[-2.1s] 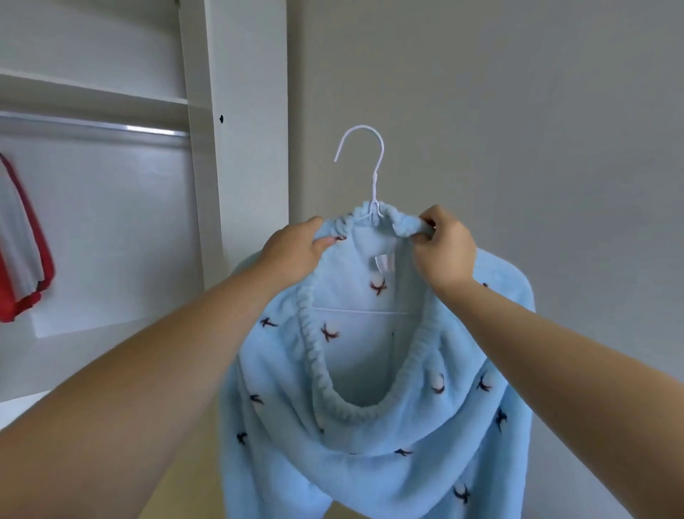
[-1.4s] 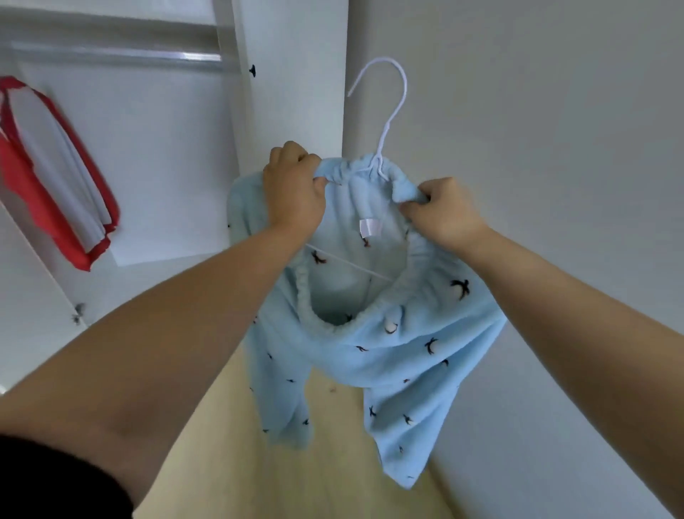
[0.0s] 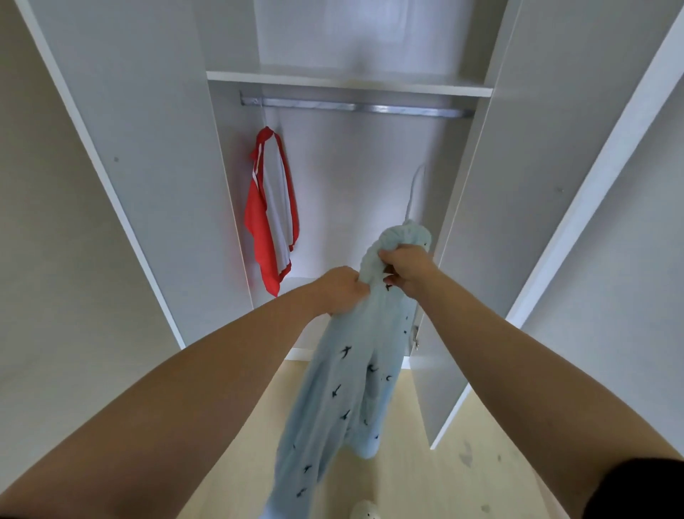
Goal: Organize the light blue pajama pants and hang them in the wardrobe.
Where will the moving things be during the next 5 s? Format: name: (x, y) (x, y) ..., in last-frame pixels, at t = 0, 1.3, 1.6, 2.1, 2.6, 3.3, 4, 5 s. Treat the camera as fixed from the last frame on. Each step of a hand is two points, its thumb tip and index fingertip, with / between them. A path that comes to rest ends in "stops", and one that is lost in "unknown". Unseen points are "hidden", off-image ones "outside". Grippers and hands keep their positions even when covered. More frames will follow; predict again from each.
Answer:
light blue pajama pants: (353, 358) (295, 245) (293, 248) (307, 254) (307, 250) (294, 240) (294, 240) hidden
white wire hanger: (409, 212) (289, 104) (285, 109) (286, 115) (284, 106) (316, 105) hidden hidden
left hand: (362, 285)/(359, 298) (282, 138)/(285, 149) (282, 145)/(283, 155) (286, 151)/(286, 159) (295, 151)/(291, 141) (384, 182)/(375, 159) (513, 310)/(508, 262) unknown
right hand: (380, 256)/(377, 257) (304, 143)/(301, 143) (308, 142)/(304, 139) (312, 154)/(308, 150) (324, 151)/(321, 147) (404, 175)/(420, 162) (553, 320)/(596, 305) unknown

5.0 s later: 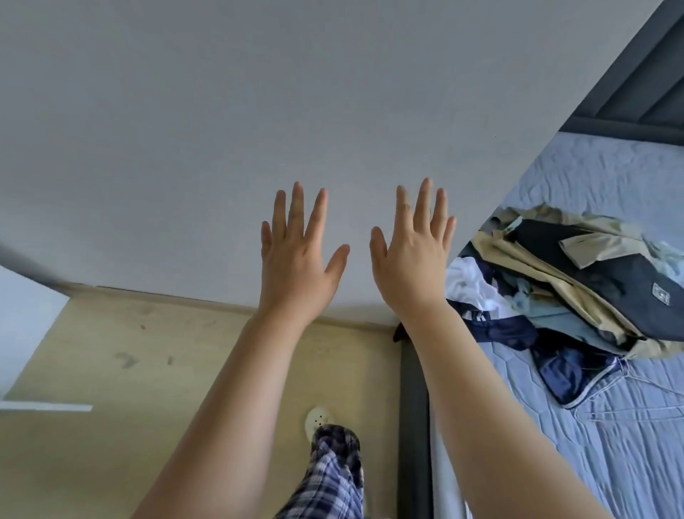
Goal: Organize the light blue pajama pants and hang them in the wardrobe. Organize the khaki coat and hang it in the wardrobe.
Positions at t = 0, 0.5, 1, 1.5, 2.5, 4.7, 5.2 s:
light blue fleece pajama top: (556, 314) (556, 314) (556, 314) (556, 314) (556, 314) (551, 314) (490, 334)
left hand: (346, 241)/(318, 185) (368, 252)/(357, 214) (367, 302)/(355, 279) (393, 322)/(387, 301) (471, 344)/(468, 323) (448, 322)/(452, 313) unknown
right hand: (378, 222)/(404, 184) (390, 250)/(401, 214) (378, 305)/(382, 280) (407, 314)/(411, 292) (516, 342)/(512, 332) (567, 314)/(566, 302) (475, 338)/(491, 301)

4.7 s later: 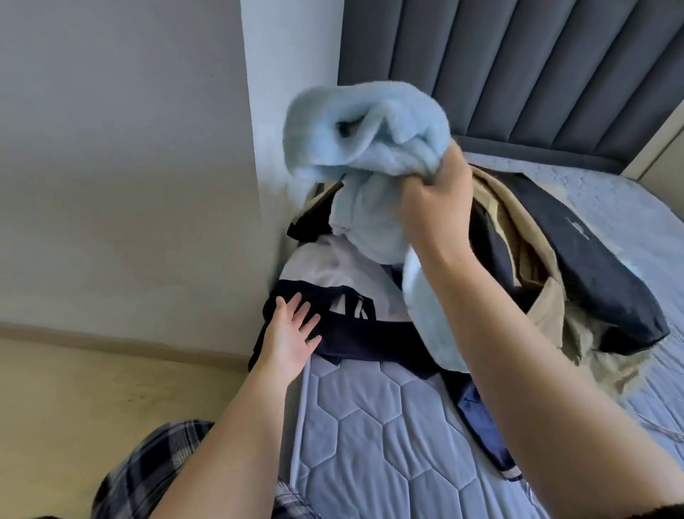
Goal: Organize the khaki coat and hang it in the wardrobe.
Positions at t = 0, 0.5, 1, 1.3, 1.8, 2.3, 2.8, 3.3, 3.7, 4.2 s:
light blue fleece pajama top: (374, 171) (321, 282) (289, 349) (231, 387) stops
khaki and black coat: (556, 268) (556, 268) (417, 344) (391, 382) (375, 377) (385, 389) (395, 409) (374, 410) (374, 407) (361, 398)
right hand: (416, 184)/(404, 150) (328, 328)/(352, 261) (370, 320)/(366, 314) (355, 374)/(354, 376) (358, 315)/(394, 294) (407, 357)/(437, 338) (332, 301)/(321, 304) (372, 407)/(402, 353) (378, 369)/(380, 366) (338, 341)/(367, 302)

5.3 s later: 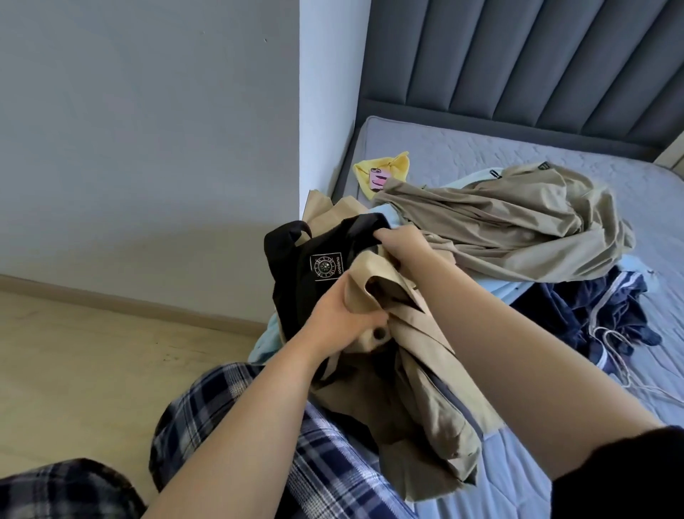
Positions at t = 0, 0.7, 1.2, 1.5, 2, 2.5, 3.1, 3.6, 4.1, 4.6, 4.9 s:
khaki and black coat: (385, 337) (380, 340) (376, 332) (376, 328) (374, 332) (371, 309) (160, 41) outside outside outside outside
left hand: (388, 309)/(378, 272) (325, 277)/(315, 262) (368, 296)/(355, 312) (362, 318)/(333, 310) (336, 324)/(322, 274) (309, 231)/(297, 197) outside outside unknown
right hand: (375, 233)/(378, 243) (366, 281)/(379, 281) (371, 264)/(384, 266) (382, 264)/(393, 266) (387, 259)/(399, 271) (329, 122)/(336, 147) outside outside unknown

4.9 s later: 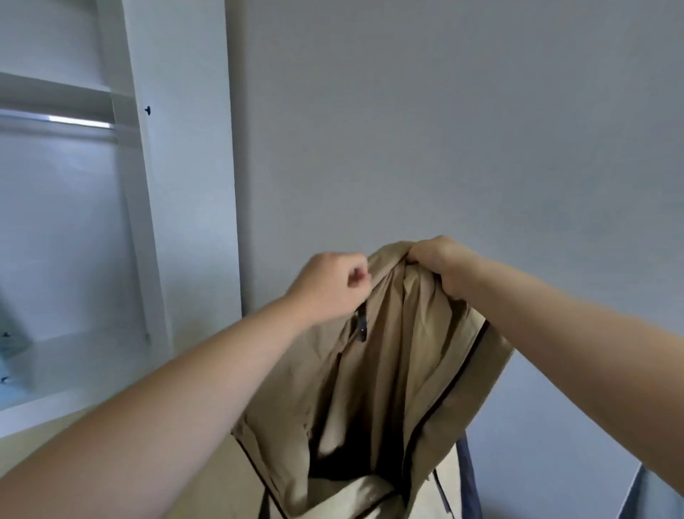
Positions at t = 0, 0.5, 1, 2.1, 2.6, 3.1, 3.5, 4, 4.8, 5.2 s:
khaki and black coat: (369, 385) (408, 441) (379, 417) (378, 390) (381, 454) (477, 418) outside outside outside outside
left hand: (365, 278)/(361, 280) (329, 314)/(349, 297) (316, 295)/(321, 289) (324, 273)/(311, 239) (349, 359)/(333, 351) (407, 240)/(391, 247) outside outside outside outside
right hand: (411, 262)/(409, 265) (477, 343)/(478, 335) (468, 313)/(480, 329) (466, 263)/(477, 281) (442, 352)/(445, 353) (599, 264)/(596, 264) unknown

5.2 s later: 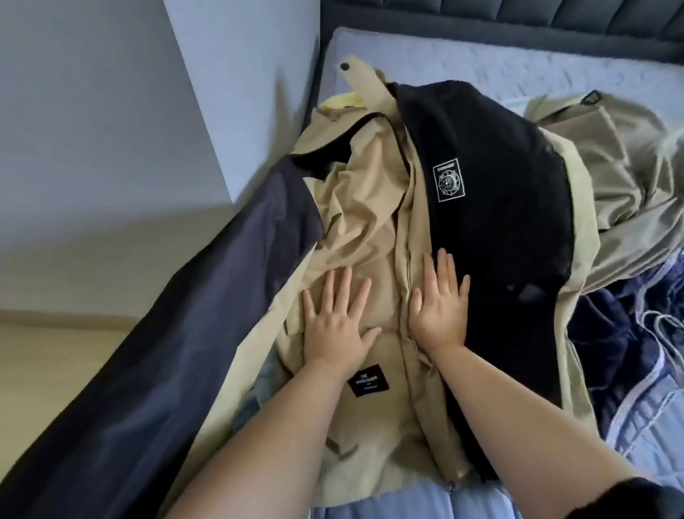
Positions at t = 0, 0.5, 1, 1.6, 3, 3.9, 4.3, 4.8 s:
khaki and black coat: (390, 284) (388, 287) (406, 298) (403, 323) (385, 341) (441, 360) (424, 317) (423, 326)
left hand: (379, 324)/(363, 274) (361, 333)/(360, 287) (386, 491)/(372, 399) (278, 436)/(272, 403) (272, 440)/(276, 425) (463, 407)/(436, 364) (443, 479)/(431, 406) outside/(456, 464)
right hand: (418, 289)/(428, 255) (414, 282)/(427, 251) (414, 475)/(406, 421) (424, 428)/(402, 402) (363, 499)/(367, 441) outside (503, 378)/(531, 350) (570, 450)/(574, 418)

